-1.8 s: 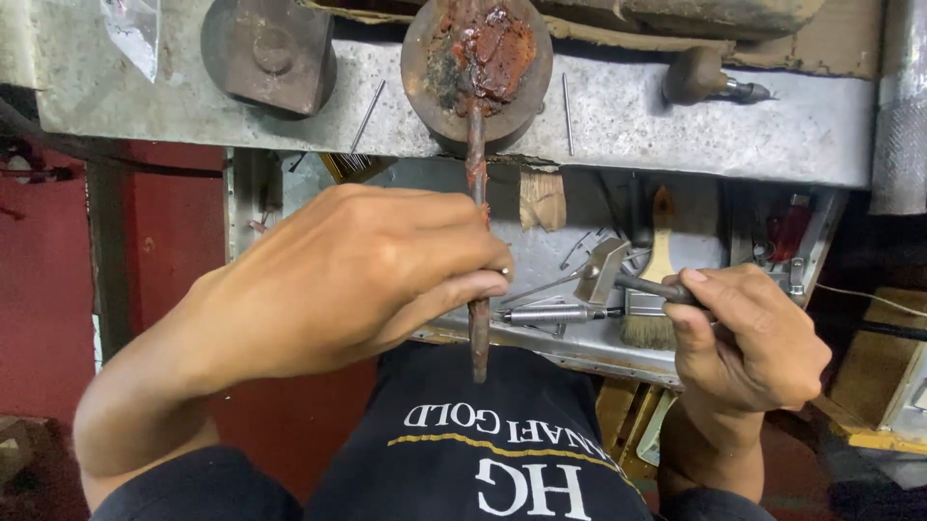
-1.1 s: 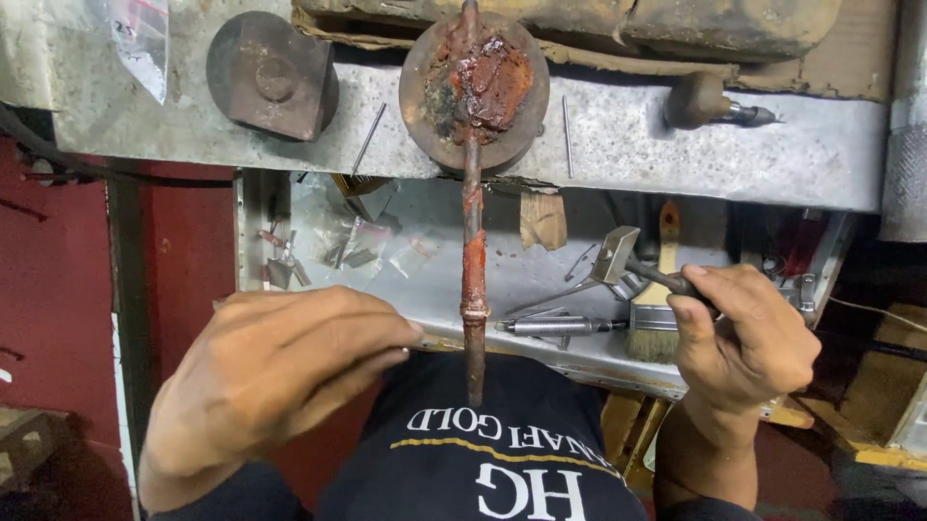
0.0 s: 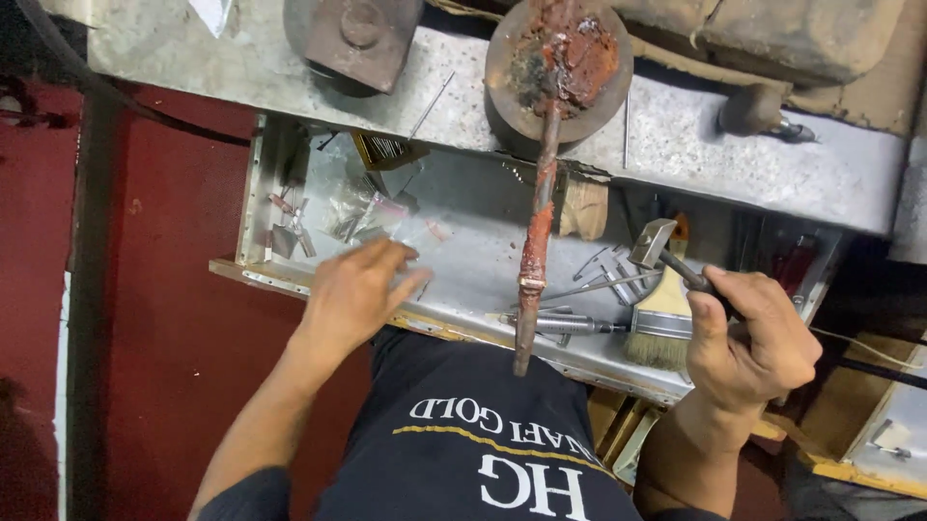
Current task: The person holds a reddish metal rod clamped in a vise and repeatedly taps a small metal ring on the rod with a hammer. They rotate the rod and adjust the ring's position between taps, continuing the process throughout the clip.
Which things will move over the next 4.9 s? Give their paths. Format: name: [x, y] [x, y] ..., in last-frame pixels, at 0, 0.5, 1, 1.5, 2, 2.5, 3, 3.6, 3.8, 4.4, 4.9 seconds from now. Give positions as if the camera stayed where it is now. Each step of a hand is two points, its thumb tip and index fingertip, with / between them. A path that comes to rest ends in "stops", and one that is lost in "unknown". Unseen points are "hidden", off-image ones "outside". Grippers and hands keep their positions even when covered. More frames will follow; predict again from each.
small metal hammer: [687, 274] [762, 262] [735, 254] [725, 259] [696, 319] [622, 229] [612, 364] [657, 312] [653, 304] [658, 287] [666, 287]
reddish metal rod with ring: [543, 195] [543, 195] [543, 195] [543, 195] [543, 195] [543, 195] [543, 195] [543, 195] [543, 195] [543, 174] [543, 176]
thin steel punch: [432, 104] [429, 106] [442, 218] [495, 205] [451, 138] [410, 76] [403, 88] stops
thin steel punch: [626, 130] [626, 130] [626, 130] [626, 130] [626, 130] [623, 144] [575, 311] [442, 276] [537, 238] [590, 236] [593, 237]
left hand: [430, 278]/[409, 263] [414, 121]/[420, 130] [455, 227]/[460, 212] [497, 196]/[509, 216] [434, 146]/[432, 106] [410, 112]/[406, 101] [544, 329]/[564, 300] [451, 294]/[478, 284] [540, 281]/[559, 255] [591, 260]/[577, 251] [590, 262]/[563, 262]
right hand: [695, 294]/[711, 272] [741, 278]/[758, 259] [724, 271]/[737, 252] [716, 273]/[728, 257] [684, 237]/[698, 260] [678, 199]/[635, 168] [598, 346]/[629, 332] [633, 314]/[669, 298] [632, 308]/[655, 291] [647, 300]/[660, 278] [656, 299]/[669, 276]

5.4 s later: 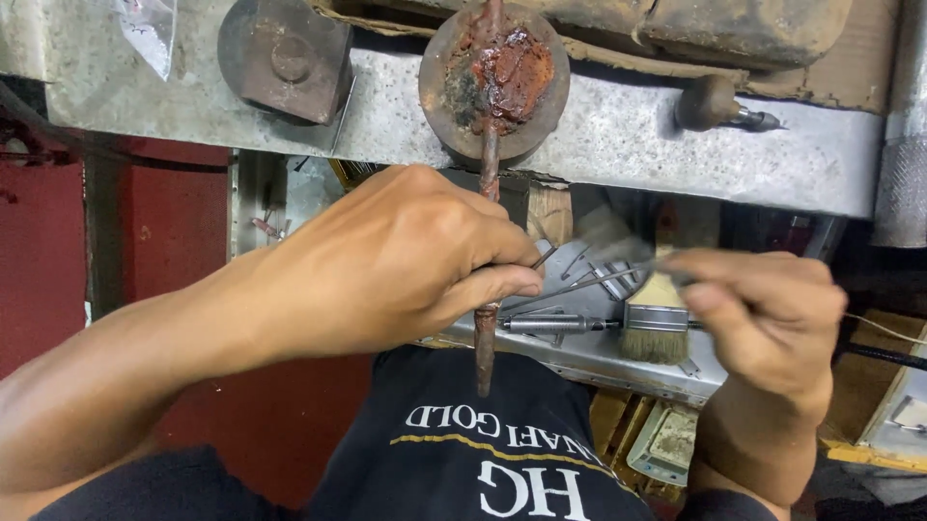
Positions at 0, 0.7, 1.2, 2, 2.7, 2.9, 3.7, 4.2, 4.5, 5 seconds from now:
small metal hammer: [666, 269] [644, 280] [692, 324] [779, 358] [728, 322] [719, 321] [666, 295] [692, 362] [765, 356] [736, 328]
thin steel punch: [540, 260] [543, 276] [546, 301] [528, 287] [523, 258] [524, 259] [541, 272] [537, 332] [517, 282] [500, 255]
left hand: [538, 287]/[497, 294] [538, 294]/[477, 308] [487, 275]/[475, 319] [517, 309]/[515, 299] [522, 281]/[519, 275] [524, 283]/[513, 279] [530, 298]/[470, 315] [479, 291]/[466, 336] [507, 312]/[500, 303] [501, 285]/[488, 285]
right hand: [688, 290]/[673, 265] [672, 302]/[666, 272] [703, 345]/[702, 313] [775, 387]/[747, 366] [722, 342]/[719, 307] [712, 339]/[714, 304] [681, 315]/[675, 300] [697, 378]/[693, 342] [763, 369]/[741, 332] [728, 341]/[725, 314]

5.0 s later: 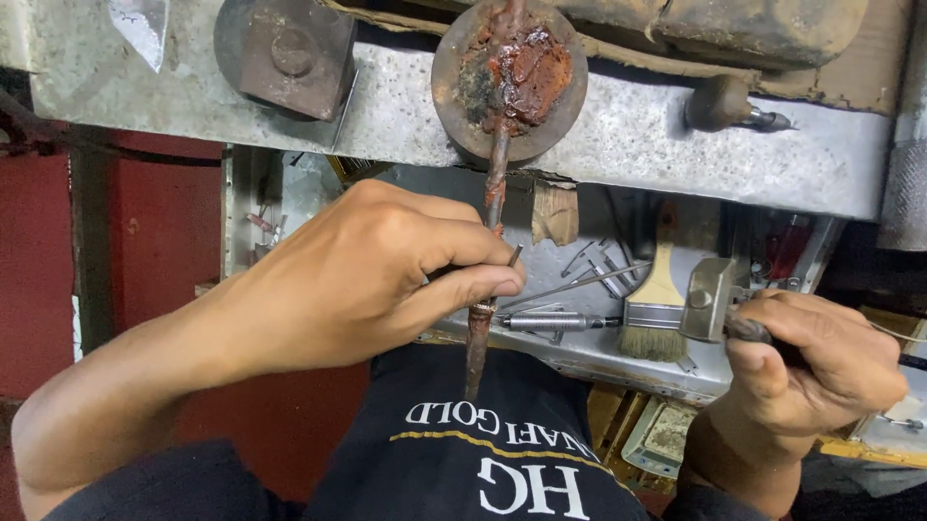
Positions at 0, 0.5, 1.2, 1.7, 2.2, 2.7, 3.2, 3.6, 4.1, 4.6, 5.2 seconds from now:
small metal hammer: [744, 329] [716, 325] [693, 232] [694, 330] [700, 352] [763, 323] [738, 316] [717, 298] [665, 236] [660, 329] [720, 311]
thin steel punch: [514, 258] [516, 259] [526, 258] [528, 314] [528, 325] [505, 253] [506, 256] [510, 259] [511, 260] [520, 304] [502, 260]
left hand: [513, 288]/[498, 287] [516, 283]/[500, 286] [525, 288]/[514, 275] [505, 304]/[510, 296] [506, 297]/[482, 314] [506, 283]/[483, 285] [508, 285]/[494, 295] [510, 285]/[505, 290] [513, 291]/[498, 284] [517, 317]/[466, 322] [499, 287]/[485, 288]
right hand: [738, 343]/[732, 315] [713, 340]/[716, 310] [717, 250]/[699, 243] [721, 345]/[713, 309] [717, 377]/[710, 323] [777, 338]/[753, 320] [742, 337]/[740, 303] [731, 313]/[725, 290] [719, 259]/[688, 237] [690, 350]/[697, 324] [755, 337]/[748, 312]

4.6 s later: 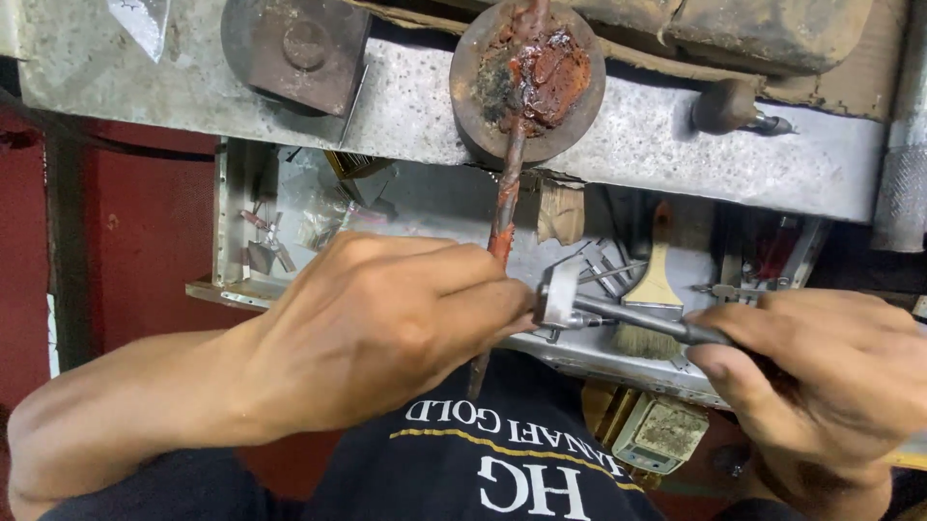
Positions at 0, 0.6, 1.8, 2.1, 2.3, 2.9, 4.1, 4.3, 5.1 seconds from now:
small metal hammer: [666, 326] [724, 307] [687, 252] [686, 309] [666, 326] [729, 288] [687, 246] [726, 215] [676, 353]
reddish metal rod with ring: [507, 203] [506, 199] [503, 199] [506, 199] [508, 198] [493, 192] [492, 195] stops
thin steel punch: [535, 300] [517, 256] [522, 269] [531, 289] [530, 299] [494, 242] [505, 254] [505, 255] [503, 305]
left hand: [532, 313]/[480, 318] [514, 283]/[498, 284] [527, 295]/[492, 291] [533, 308]/[477, 306] [524, 295]/[477, 311] [498, 272]/[502, 267] [506, 280]/[490, 280] [507, 280]/[482, 285] [499, 313]/[482, 303]
right hand: [698, 346]/[702, 320] [760, 333]/[750, 309] [730, 276]/[721, 264] [735, 341]/[712, 305] [702, 344]/[704, 321] [762, 312]/[758, 292] [729, 272]/[724, 257] [743, 262]/[717, 245] [739, 413]/[728, 346]

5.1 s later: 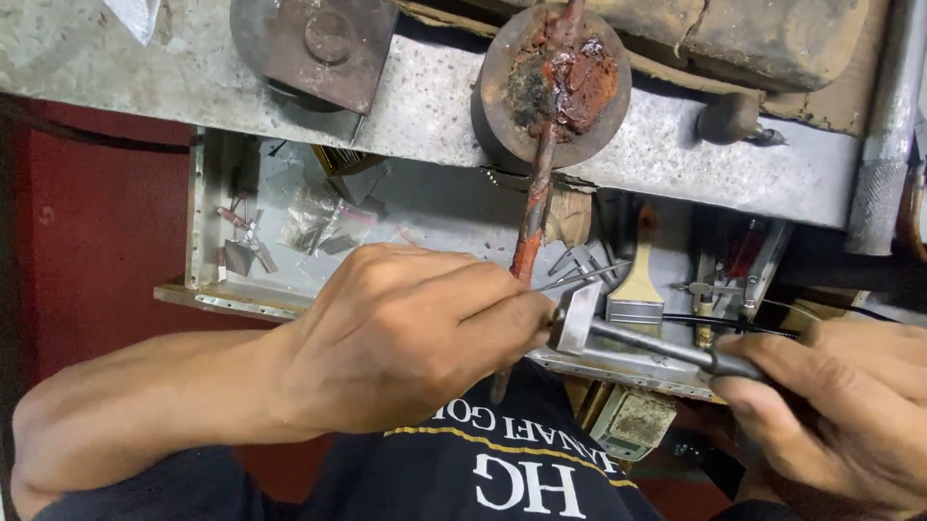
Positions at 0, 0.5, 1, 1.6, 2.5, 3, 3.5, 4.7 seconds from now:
small metal hammer: [684, 353] [781, 317] [756, 308] [700, 279] [693, 306] [896, 387] [880, 333] [731, 250]
thin steel punch: [553, 316] [521, 258] [524, 258] [540, 264] [547, 288] [525, 318] [508, 264] [520, 258]
left hand: [553, 324]/[529, 313] [528, 287]/[508, 299] [526, 286]/[514, 293] [547, 289]/[504, 301] [558, 323]/[507, 325] [534, 328]/[529, 313] [513, 289]/[521, 292] [522, 286]/[522, 299]
right hand: [748, 408]/[731, 345] [824, 344]/[803, 315] [785, 323]/[774, 311] [753, 318]/[734, 281] [757, 346]/[733, 330] [837, 317]/[826, 315] [901, 369]/[886, 404] [778, 278]/[759, 252]

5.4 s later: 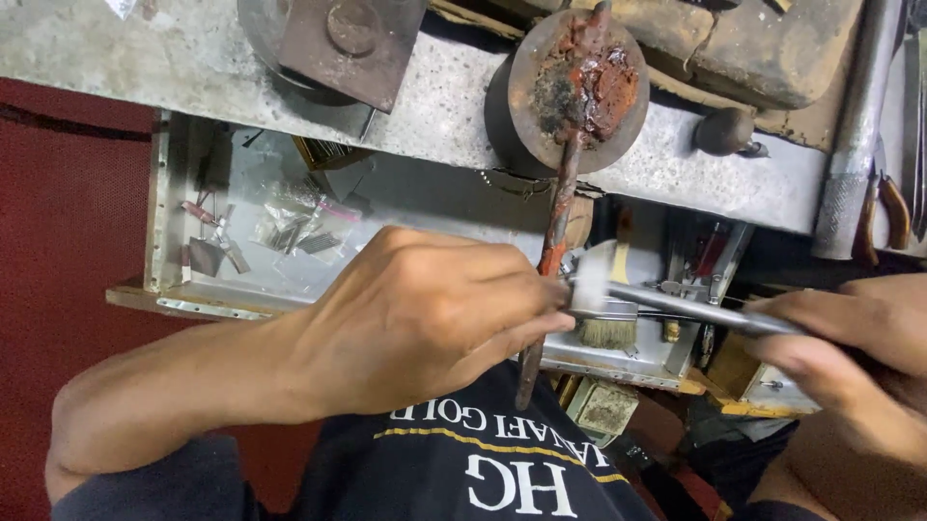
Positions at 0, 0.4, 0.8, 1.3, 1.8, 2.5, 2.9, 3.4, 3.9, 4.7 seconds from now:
small metal hammer: [713, 314] [888, 289] [848, 282] [791, 279] [736, 246] [904, 262] [753, 215] [740, 200] [727, 214] [711, 188]
reddish metal rod with ring: [561, 210] [557, 218] [558, 218] [556, 218] [556, 216] [560, 213] [560, 213] [560, 213] [560, 213] [485, 184]
thin steel punch: [565, 285] [555, 273] [562, 270] [563, 266] [569, 269] [507, 290] [461, 313] [486, 303] [495, 302] hidden
left hand: [563, 323]/[546, 312] [554, 300]/[527, 317] [561, 292]/[533, 311] [568, 291]/[537, 306] [573, 297]/[549, 301] [527, 310]/[543, 295] [459, 322]/[489, 324] [481, 305]/[496, 310] [499, 307]/[503, 321] [364, 316]/[364, 302]
right hand: [791, 350]/[752, 327] [859, 313]/[919, 335] [891, 305]/[829, 299] [825, 302]/[791, 284] [779, 274]/[754, 266] [807, 283]/[777, 265] [754, 233]/[788, 235] [750, 215]/[773, 217] [740, 232]/[764, 225] [719, 198]/[739, 184]

